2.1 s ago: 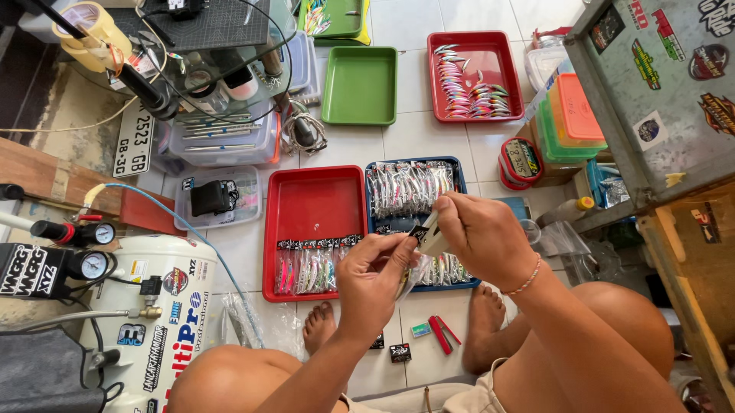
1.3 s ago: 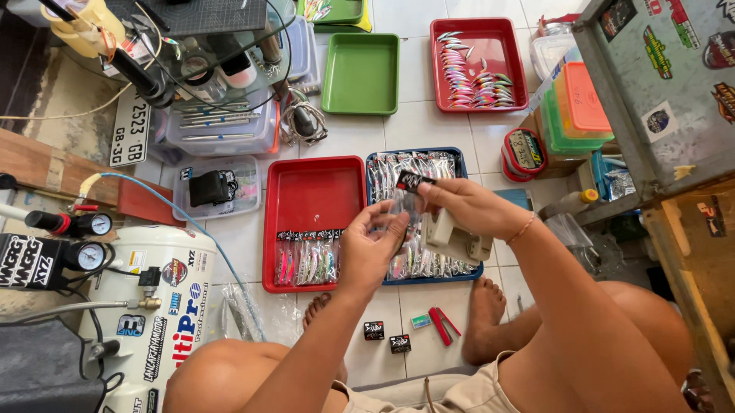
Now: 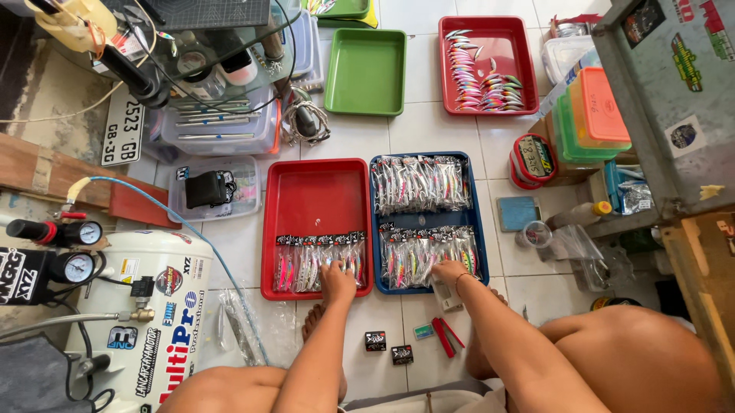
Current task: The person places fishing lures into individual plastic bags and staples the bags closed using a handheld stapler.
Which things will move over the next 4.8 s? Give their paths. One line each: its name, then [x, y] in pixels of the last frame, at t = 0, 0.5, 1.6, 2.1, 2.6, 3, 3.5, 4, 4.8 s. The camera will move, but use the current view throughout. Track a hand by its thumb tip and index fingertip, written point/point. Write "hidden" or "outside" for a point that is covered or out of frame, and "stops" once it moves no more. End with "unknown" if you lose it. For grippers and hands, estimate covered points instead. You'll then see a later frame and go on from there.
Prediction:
beige handheld stapler: [446, 294] [454, 279] [470, 248] [465, 260] [466, 253] [504, 186] [457, 300] [450, 293] [453, 294]
bagged fishing lure with black header card: hidden [397, 227] [432, 295] [434, 294] [436, 293] [399, 257] [297, 253] [291, 263] hidden
left hand: [351, 272]/[344, 267] [390, 194]/[389, 193] [434, 271]/[432, 261] [442, 275]/[440, 263] [442, 274]/[442, 264] [382, 219]/[389, 221] [304, 246]/[297, 247] [300, 280]/[286, 258] [343, 268]/[337, 257]
right hand: [422, 271]/[431, 273] [414, 254]/[411, 248] [498, 220]/[471, 223] [485, 232]/[469, 250] [483, 222]/[468, 240] [521, 141]/[507, 161] [448, 268]/[457, 279] [435, 278]/[464, 273] [437, 263]/[462, 262]

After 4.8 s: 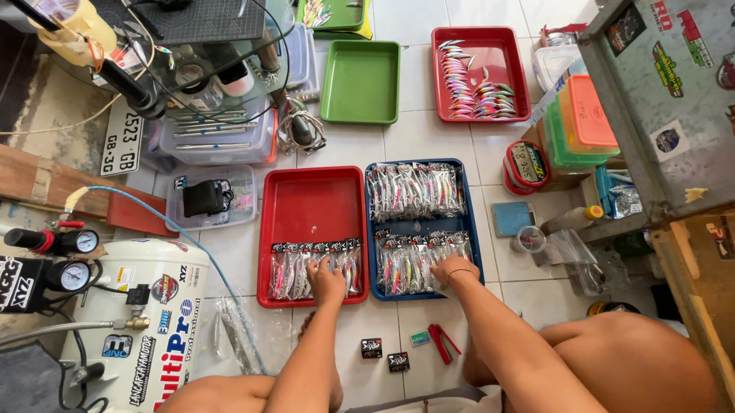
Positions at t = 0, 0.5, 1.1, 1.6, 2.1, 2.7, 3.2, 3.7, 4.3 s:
beige handheld stapler: [446, 296] [448, 297] [454, 261] [480, 235] [456, 253] [450, 263] [451, 265] [474, 234] [463, 239]
bagged fishing lure with black header card: hidden [444, 262] [396, 227] [406, 296] [421, 304] [426, 309] [427, 312] [423, 299] [392, 221]
left hand: [336, 272]/[331, 261] [350, 267]/[348, 257] [381, 189]/[388, 194] [404, 261]/[405, 261] [422, 277]/[421, 272] [422, 276]/[427, 274] [425, 279]/[429, 275] [420, 266]/[422, 262] [389, 227]/[388, 227]
right hand: [428, 265]/[454, 264] [436, 280]/[445, 284] [446, 206]/[438, 232] [512, 183]/[472, 202] [486, 216]/[465, 234] [468, 235]/[470, 259] [470, 233]/[472, 259] [499, 198]/[486, 206] [459, 176]/[429, 202]

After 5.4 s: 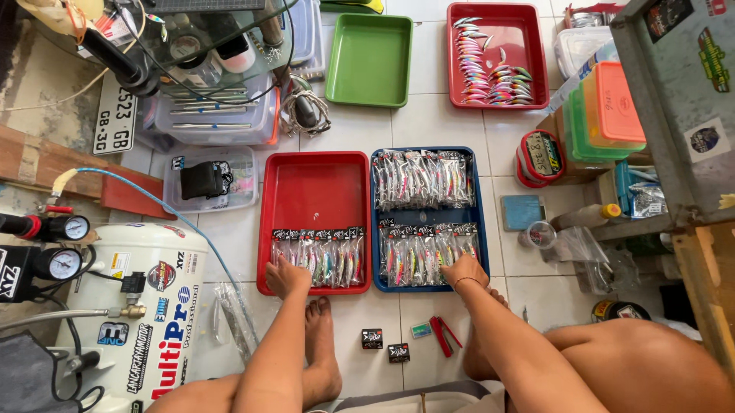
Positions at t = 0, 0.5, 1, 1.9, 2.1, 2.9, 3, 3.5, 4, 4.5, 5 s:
beige handheld stapler: hidden [460, 294] [462, 297] [517, 231] [487, 248] [470, 276] [469, 276] [468, 279] [475, 261] [486, 225] [467, 264]
bagged fishing lure with black header card: hidden hidden [449, 255] [414, 308] [428, 314] [435, 321] [435, 321] [435, 324] [430, 319] [343, 228] [279, 259]
left hand: [300, 267]/[281, 261] [335, 271]/[324, 258] [376, 249]/[369, 244] [420, 277]/[416, 264] [435, 287]/[428, 273] [439, 293]/[438, 285] [443, 294]/[439, 283] [439, 296]/[439, 286] [439, 285]/[436, 273] [340, 208]/[338, 204] [277, 251]/[273, 244]
right hand: [441, 266]/[460, 264] [444, 267]/[460, 264] [439, 270]/[441, 270] [569, 175]/[515, 183] [525, 223]/[493, 221] [495, 252]/[490, 272] [493, 252]/[487, 268] [492, 249]/[489, 268] [506, 228]/[485, 244] [484, 195]/[475, 196] [416, 266]/[438, 266]

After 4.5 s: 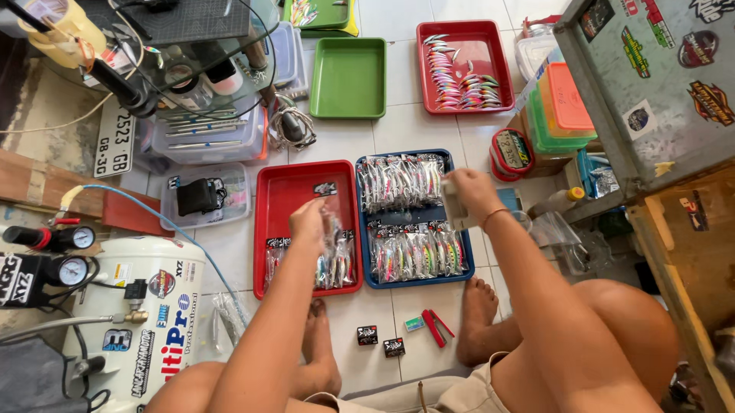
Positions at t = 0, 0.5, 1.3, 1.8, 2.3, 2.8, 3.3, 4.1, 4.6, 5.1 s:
beige handheld stapler: [452, 204] [443, 245] [433, 292] [426, 262] [546, 152] [436, 221] [425, 240] [477, 178] [460, 274] [450, 271]
bagged fishing lure with black header card: [328, 223] [272, 266] [271, 261] hidden hidden hidden hidden hidden hidden hidden
bagged fishing lure with black header card: hidden hidden hidden [395, 201] [389, 266] [398, 275] [399, 275] [379, 255] [283, 249] [279, 261]
left hand: [324, 204]/[322, 201] [270, 257]/[266, 251] [288, 261]/[279, 252] [391, 180]/[390, 177] [385, 234]/[390, 227] [398, 254]/[399, 248] [403, 255]/[404, 247] [369, 224]/[367, 223] [278, 232]/[273, 232] [297, 271]/[293, 261]
right hand: [448, 177]/[441, 180] [399, 256]/[421, 256] [412, 269]/[426, 270] [393, 230]/[404, 228] [580, 99]/[539, 125] [463, 199]/[447, 202] [438, 216]/[437, 232] [482, 131]/[480, 147] [441, 246]/[459, 255] [435, 262]/[459, 259]

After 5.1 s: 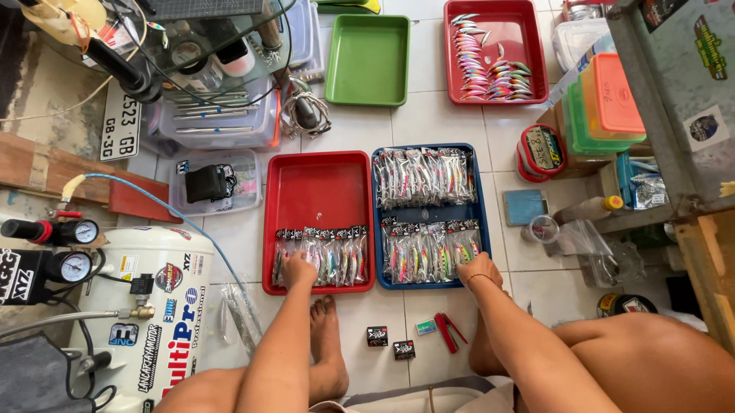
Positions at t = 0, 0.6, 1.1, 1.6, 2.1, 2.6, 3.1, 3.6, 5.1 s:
beige handheld stapler: [473, 278] [460, 274] [469, 290] [547, 194] [467, 249] [460, 264] [454, 237] [473, 269] [437, 266]
bagged fishing lure with black header card: hidden [455, 218] [423, 220] [404, 293] [422, 301] [429, 304] [420, 288] [335, 227] hidden
left hand: [311, 264]/[307, 253] [356, 224]/[353, 224] [411, 171]/[414, 167] [404, 247]/[407, 243] [430, 273]/[430, 263] [438, 275]/[438, 266] [430, 255]/[428, 250] [333, 206]/[331, 203] [407, 172]/[405, 167]
right hand: [455, 264]/[480, 262] [441, 243]/[452, 241] [444, 231]/[452, 234] [592, 137]/[526, 169] [489, 215]/[463, 216] [475, 225]/[460, 243] [463, 203]/[464, 221] [451, 242]/[460, 248] [406, 232]/[420, 226]

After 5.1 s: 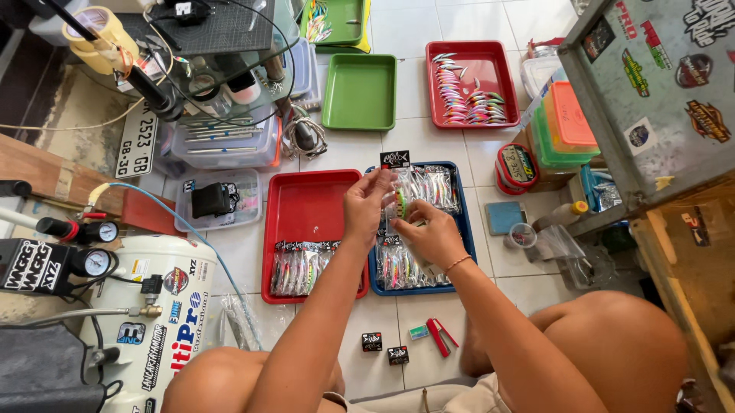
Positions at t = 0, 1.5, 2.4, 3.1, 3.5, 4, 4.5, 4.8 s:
beige handheld stapler: [419, 252] [444, 219] [440, 228] [449, 236] [457, 221] [428, 291] stops
bagged fishing lure with black header card: [399, 200] [412, 263] [413, 264] [411, 220] [329, 216] [321, 262] [332, 265] [332, 265]
left hand: [390, 169]/[390, 168] [417, 239]/[415, 229] [419, 239]/[419, 229] [412, 222]/[410, 220] [345, 229]/[330, 225] [328, 270]/[315, 267] [333, 284]/[330, 266] [338, 284]/[327, 271]
right hand: [391, 222]/[404, 220] [468, 191]/[451, 203] [457, 193]/[454, 209] [429, 181]/[424, 203] [445, 196]/[442, 203] [399, 263]/[422, 264] [406, 272]/[416, 273] [400, 277]/[415, 280]

